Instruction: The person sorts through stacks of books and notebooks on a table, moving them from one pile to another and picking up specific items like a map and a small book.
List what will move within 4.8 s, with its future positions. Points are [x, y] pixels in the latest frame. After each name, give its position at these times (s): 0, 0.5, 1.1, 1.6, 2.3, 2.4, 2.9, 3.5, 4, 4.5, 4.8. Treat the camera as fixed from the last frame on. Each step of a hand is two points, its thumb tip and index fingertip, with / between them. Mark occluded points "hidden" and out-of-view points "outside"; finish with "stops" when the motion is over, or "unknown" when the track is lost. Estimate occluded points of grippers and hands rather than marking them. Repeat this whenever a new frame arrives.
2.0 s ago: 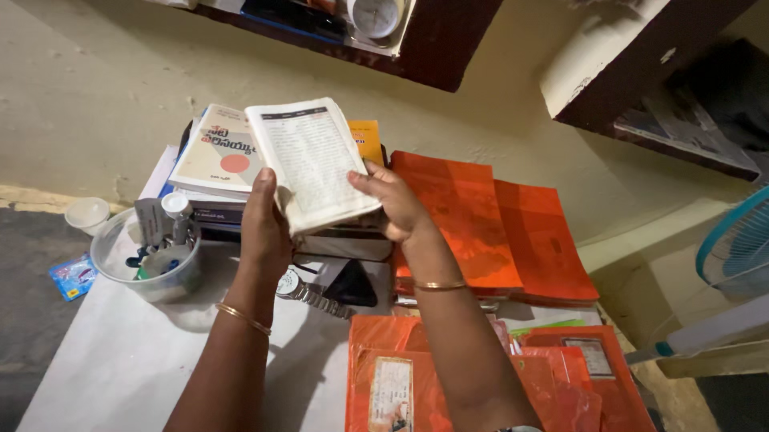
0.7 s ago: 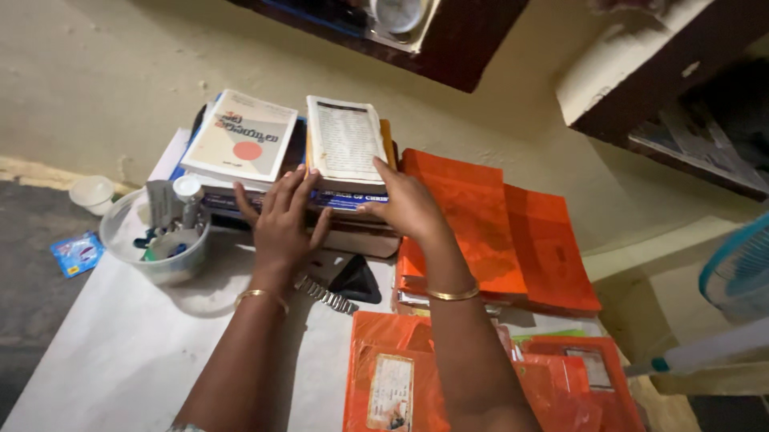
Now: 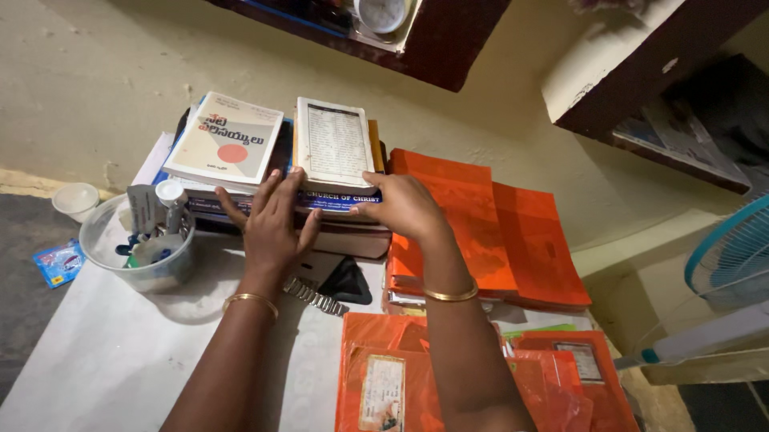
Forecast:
silver wristwatch: [312, 295] [312, 295] [297, 303] [286, 320] [285, 340] [283, 329] [282, 297] [253, 308] stops
black triangular pouch: [345, 283] [345, 283] [345, 283] [338, 289] [256, 271] [259, 267] [267, 281] stops
orange notebook with worn white label: [411, 391] [411, 391] [411, 391] [411, 391] [411, 391] [411, 391] [411, 391] outside outside outside outside
left hand: [318, 210]/[298, 171] [317, 215]/[292, 179] [298, 305]/[281, 269] [283, 318]/[279, 299] [274, 311]/[277, 294] [275, 310]/[274, 290] [268, 283]/[262, 264] [292, 301]/[300, 271] [384, 423]/[377, 352] outside/[287, 405] outside/[268, 406]
right hand: [357, 212]/[369, 174] [359, 214]/[365, 158] [308, 311]/[289, 242] [356, 298]/[352, 277] [274, 276]/[261, 251] [283, 272]/[275, 250] [362, 356]/[351, 322] outside outside outside outside

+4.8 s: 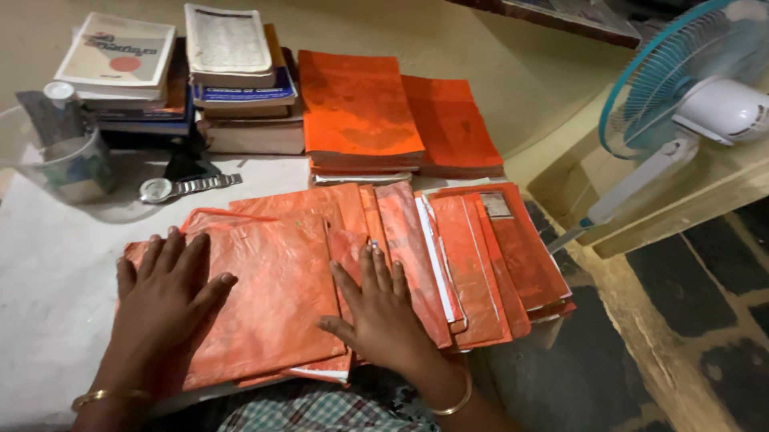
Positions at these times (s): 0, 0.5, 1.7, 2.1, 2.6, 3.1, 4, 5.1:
orange notebook with worn white label: [234, 306] [233, 301] [225, 286] [311, 258] [313, 174] [456, 39] [451, 114] [448, 112]
orange-covered Workbook 4: [341, 288] [348, 272] [239, 246] stops
left hand: [228, 288]/[201, 236] [230, 352]/[199, 270] [199, 352]/[225, 304] [196, 330]/[221, 291] [250, 241]/[254, 220] [412, 129]/[400, 85] [392, 166]/[384, 127] [387, 171]/[381, 135]
right hand: [321, 324]/[339, 263] [325, 321]/[342, 264] [345, 299]/[340, 259] [360, 301]/[381, 241] [394, 277]/[396, 236] [534, 105]/[540, 82] [502, 148]/[505, 146] [506, 152]/[507, 142]

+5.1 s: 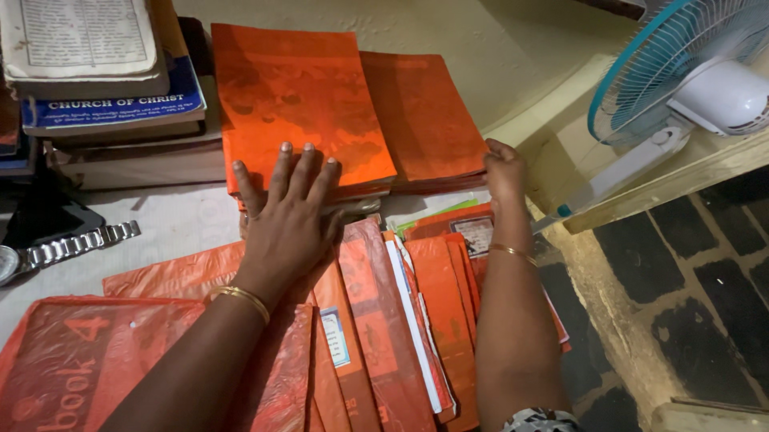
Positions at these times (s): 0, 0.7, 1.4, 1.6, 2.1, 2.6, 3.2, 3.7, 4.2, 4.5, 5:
orange notebook with worn white label: [421, 118] [437, 121] [443, 106] [445, 108] [458, 124] [449, 147] [431, 195] stops
orange-covered Workbook 4: [132, 366] [132, 366] [132, 366] [132, 366] [132, 366] [132, 366] [150, 409] [118, 417] [144, 415] outside [179, 398]
left hand: [342, 213]/[331, 162] [419, 209]/[407, 166] [427, 215]/[422, 190] [430, 215]/[422, 191] [423, 222]/[425, 205] [442, 315]/[465, 284] outside/[101, 427] outside outside outside outside
right hand: [488, 156]/[488, 141] [471, 154]/[483, 136] [484, 142]/[478, 156] [479, 146]/[476, 149] [456, 158]/[470, 155] [443, 154]/[465, 151] [453, 160]/[486, 132] [312, 320]/[301, 273] [274, 367]/[287, 314] [257, 414]/[255, 365] [312, 396]/[294, 359]

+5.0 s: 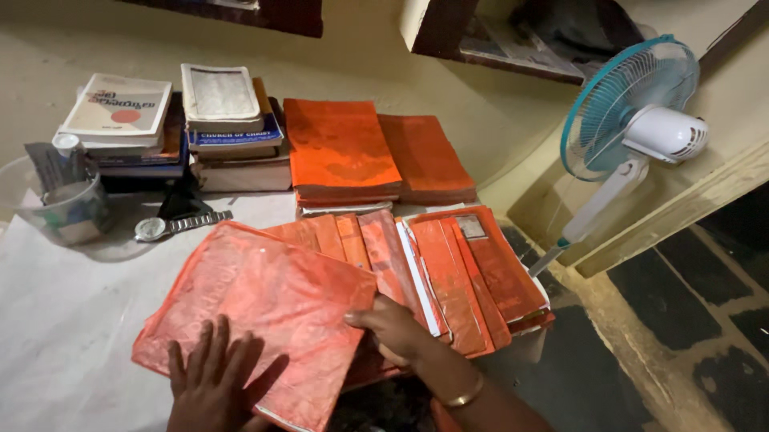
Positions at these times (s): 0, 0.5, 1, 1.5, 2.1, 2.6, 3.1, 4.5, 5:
orange-covered Workbook 4: [260, 322] [390, 204] [441, 140] [428, 165] [432, 164] [431, 160] [430, 160] [422, 159] [419, 158]
left hand: [283, 413]/[263, 346] [307, 364]/[281, 280] [360, 286]/[358, 223] [405, 212]/[396, 172] [400, 208]/[389, 179] stops
right hand: [348, 315]/[336, 296] [458, 240]/[457, 220] [473, 157]/[473, 152] [457, 187]/[464, 181] [460, 182]/[459, 178] [463, 176]/[475, 171] [491, 168]/[492, 175] [472, 167]/[476, 169] [461, 164]/[469, 173]

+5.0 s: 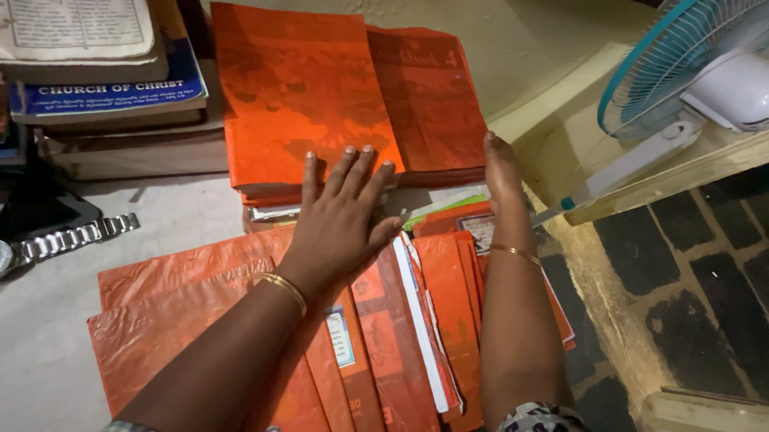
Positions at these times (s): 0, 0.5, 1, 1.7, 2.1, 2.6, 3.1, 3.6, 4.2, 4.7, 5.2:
orange-covered Workbook 4: [425, 102] [427, 103] [450, 121] stops
orange book with round sticker: [186, 266] [186, 266] [186, 266] [186, 266] [186, 266] [277, 315] [278, 308] [328, 230] [371, 180] [401, 119] [472, 101]
orange notebook with cartoon label: [192, 354] [192, 354] [192, 354] [192, 354] [192, 354] [192, 354] [206, 425] [252, 413] outside stops
left hand: [400, 219]/[387, 166] [400, 222]/[387, 168] [391, 213]/[362, 147] [390, 255]/[384, 187] [229, 311]/[189, 258] [221, 323]/[176, 305] [213, 323]/[181, 293] [262, 330]/[232, 260] [272, 231]/[257, 196] [308, 244]/[247, 177] [306, 252]/[279, 183]
right hand: [489, 130]/[492, 136] [466, 146]/[494, 133] [395, 163]/[407, 110] [369, 187]/[343, 159] [358, 205]/[351, 146] [333, 217]/[329, 177] [258, 276]/[232, 253] [408, 132]/[395, 125] [486, 119]/[482, 128] [513, 124]/[513, 117] [481, 150]/[502, 134]

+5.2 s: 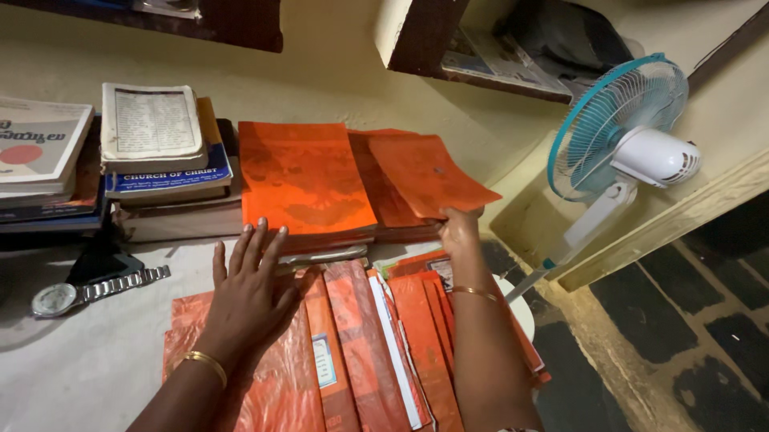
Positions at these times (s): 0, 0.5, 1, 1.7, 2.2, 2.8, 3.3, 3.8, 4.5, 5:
orange book with round sticker: [430, 174] [405, 167] [402, 171] stops
orange notebook with cartoon label: [250, 374] [250, 374] [250, 374] [250, 374] [250, 374] [250, 374] [250, 374] [252, 376] [155, 333] [146, 334]
left hand: [299, 281]/[278, 231] [300, 282]/[280, 234] [303, 284]/[285, 236] [306, 285]/[289, 238] [306, 285]/[290, 239] [304, 283]/[291, 242] [324, 312]/[308, 301] [318, 303]/[296, 306] [240, 241]/[260, 270] [169, 241]/[198, 279]
right hand: [443, 209]/[459, 195] [436, 208]/[431, 201] [442, 201]/[442, 206] [441, 207]/[443, 205] [440, 213]/[478, 194] [388, 217]/[391, 205] [391, 219]/[393, 205] [391, 219]/[393, 205] [352, 223]/[344, 200] [344, 230]/[337, 213]

